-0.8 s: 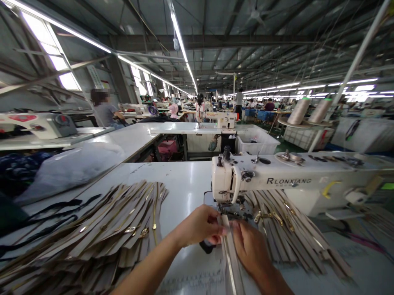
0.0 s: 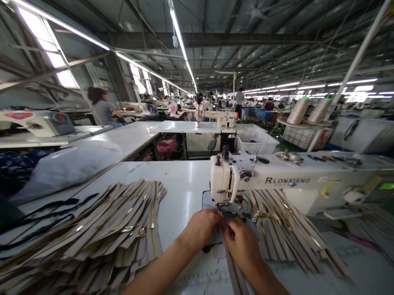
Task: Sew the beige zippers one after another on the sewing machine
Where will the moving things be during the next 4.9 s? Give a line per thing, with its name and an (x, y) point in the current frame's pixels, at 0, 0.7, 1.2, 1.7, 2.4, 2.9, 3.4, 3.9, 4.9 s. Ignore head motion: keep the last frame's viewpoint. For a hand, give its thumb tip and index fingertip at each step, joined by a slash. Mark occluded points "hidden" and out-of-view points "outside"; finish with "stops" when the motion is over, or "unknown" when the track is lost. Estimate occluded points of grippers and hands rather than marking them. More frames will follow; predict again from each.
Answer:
beige zipper with gold teeth: (232, 262) (232, 261) (230, 261) (229, 262) (228, 263) (228, 263) (228, 274) (225, 264) (224, 257)
left hand: (220, 223)/(222, 228) (219, 223)/(219, 231) (220, 219)/(221, 228) (219, 220)/(220, 228) (237, 244)/(241, 240) unknown

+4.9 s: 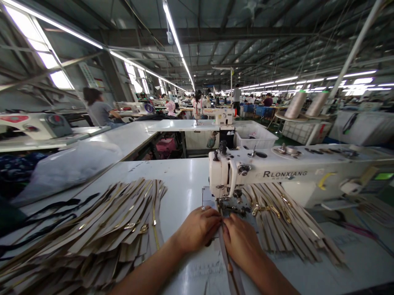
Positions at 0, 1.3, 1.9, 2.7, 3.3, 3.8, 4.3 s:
beige zipper with gold teeth: (225, 249) (223, 235) (218, 237) (108, 225) (113, 222) stops
beige zipper with gold teeth: hidden hidden hidden hidden (300, 215) (256, 212) (199, 208)
left hand: (219, 223)/(224, 224) (216, 218)/(221, 218) (213, 221)/(216, 223) (131, 197)/(129, 201) (220, 224)/(217, 231) (231, 244)/(229, 252) (204, 199)/(209, 210)
right hand: (229, 227)/(223, 226) (226, 223)/(221, 212) (223, 229)/(217, 221) (223, 228)/(216, 225) (300, 213)/(299, 212) unknown

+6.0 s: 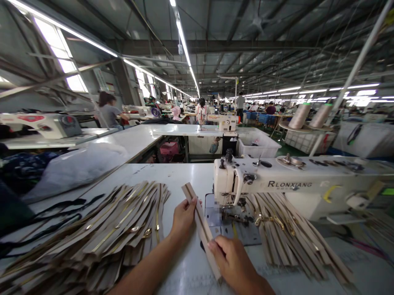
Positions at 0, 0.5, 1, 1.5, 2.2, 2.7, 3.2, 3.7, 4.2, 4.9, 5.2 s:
beige zipper with gold teeth: (203, 229) (220, 219) (220, 218) (220, 218) (220, 218) (218, 217) (220, 215) stops
left hand: (199, 196)/(199, 202) (217, 225)/(221, 226) (217, 224)/(226, 220) (218, 223)/(226, 222) (219, 223)/(227, 220) (217, 220)/(222, 219) (221, 215)/(221, 220) (221, 214)/(220, 220) (221, 213)/(222, 217) (221, 218)/(221, 218) (221, 221)/(221, 218)
right hand: (212, 242)/(215, 258) (229, 235)/(224, 233) (230, 235)/(224, 229) (232, 237)/(225, 235) (233, 239)/(224, 234) (231, 235)/(222, 228) (230, 233)/(224, 224) (229, 231)/(224, 224) (229, 230)/(224, 221) (229, 234)/(223, 227) (229, 234)/(223, 228)

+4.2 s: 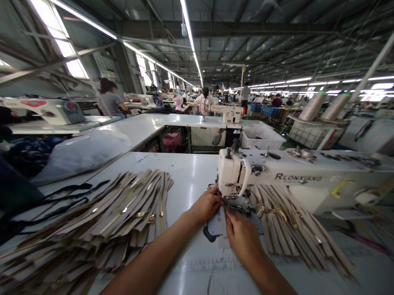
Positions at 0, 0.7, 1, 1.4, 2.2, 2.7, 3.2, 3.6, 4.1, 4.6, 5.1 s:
left hand: (223, 203)/(225, 207) (223, 208)/(223, 208) (224, 210)/(223, 208) (223, 221)/(225, 213) (224, 224)/(232, 222) (224, 225)/(230, 226) (225, 224)/(230, 225) (225, 225)/(229, 224) (225, 216)/(225, 216) (223, 209)/(222, 207) (223, 209)/(221, 206)
right hand: (231, 219)/(226, 211) (231, 223)/(225, 216) (231, 223)/(225, 217) (233, 226)/(227, 221) (235, 234)/(232, 237) (235, 233)/(234, 240) (235, 235)/(237, 243) (235, 231)/(236, 239) (233, 223)/(229, 223) (232, 223)/(228, 214) (232, 225)/(228, 219)

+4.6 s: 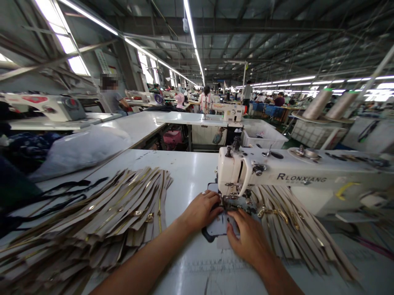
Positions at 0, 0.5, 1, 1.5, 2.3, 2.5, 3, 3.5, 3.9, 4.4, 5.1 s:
beige zipper with gold teeth: (222, 199) (222, 199) (215, 196) (211, 198) (230, 252) (231, 250) (233, 255) stops
left hand: (222, 209)/(221, 207) (222, 209)/(220, 205) (210, 212)/(213, 211) (214, 216)/(225, 217) (230, 216)/(221, 217) (224, 214)/(219, 214) (224, 215)/(228, 217) (226, 215)/(227, 222) (225, 215)/(226, 221) (226, 213)/(229, 217) (226, 213)/(227, 217)
right hand: (232, 224)/(227, 214) (231, 226)/(227, 219) (232, 225)/(227, 221) (238, 221)/(230, 219) (233, 221)/(229, 222) (230, 223)/(227, 225) (233, 221)/(227, 221) (233, 222)/(227, 221) (232, 222)/(226, 221) (232, 219)/(226, 216) (231, 217)/(226, 216)

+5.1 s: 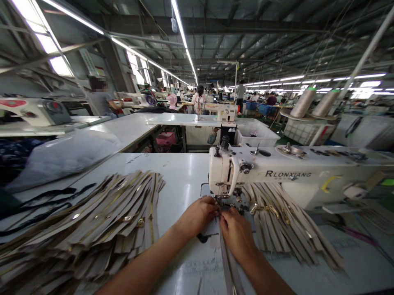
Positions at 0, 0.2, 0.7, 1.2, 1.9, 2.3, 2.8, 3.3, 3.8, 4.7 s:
beige zipper with gold teeth: (226, 254) (226, 254) (225, 255) (225, 254) (221, 245) (220, 236) (218, 237) (202, 233) (137, 207) (123, 213)
left hand: (219, 212)/(220, 216) (220, 214)/(226, 214) (218, 213)/(226, 216) (218, 213)/(222, 218) (216, 213)/(216, 217) (215, 212)/(217, 215) (215, 212)/(215, 217) (196, 217)/(202, 214) (143, 180)/(151, 182) (221, 221)/(216, 225)
right hand: (225, 217)/(220, 216) (224, 217)/(220, 217) (230, 235)/(222, 230) (231, 235)/(221, 234) (224, 216)/(218, 216) (223, 215)/(218, 215) (223, 217)/(217, 215) (218, 225)/(209, 220) (218, 225)/(209, 222) (288, 219)/(287, 219)

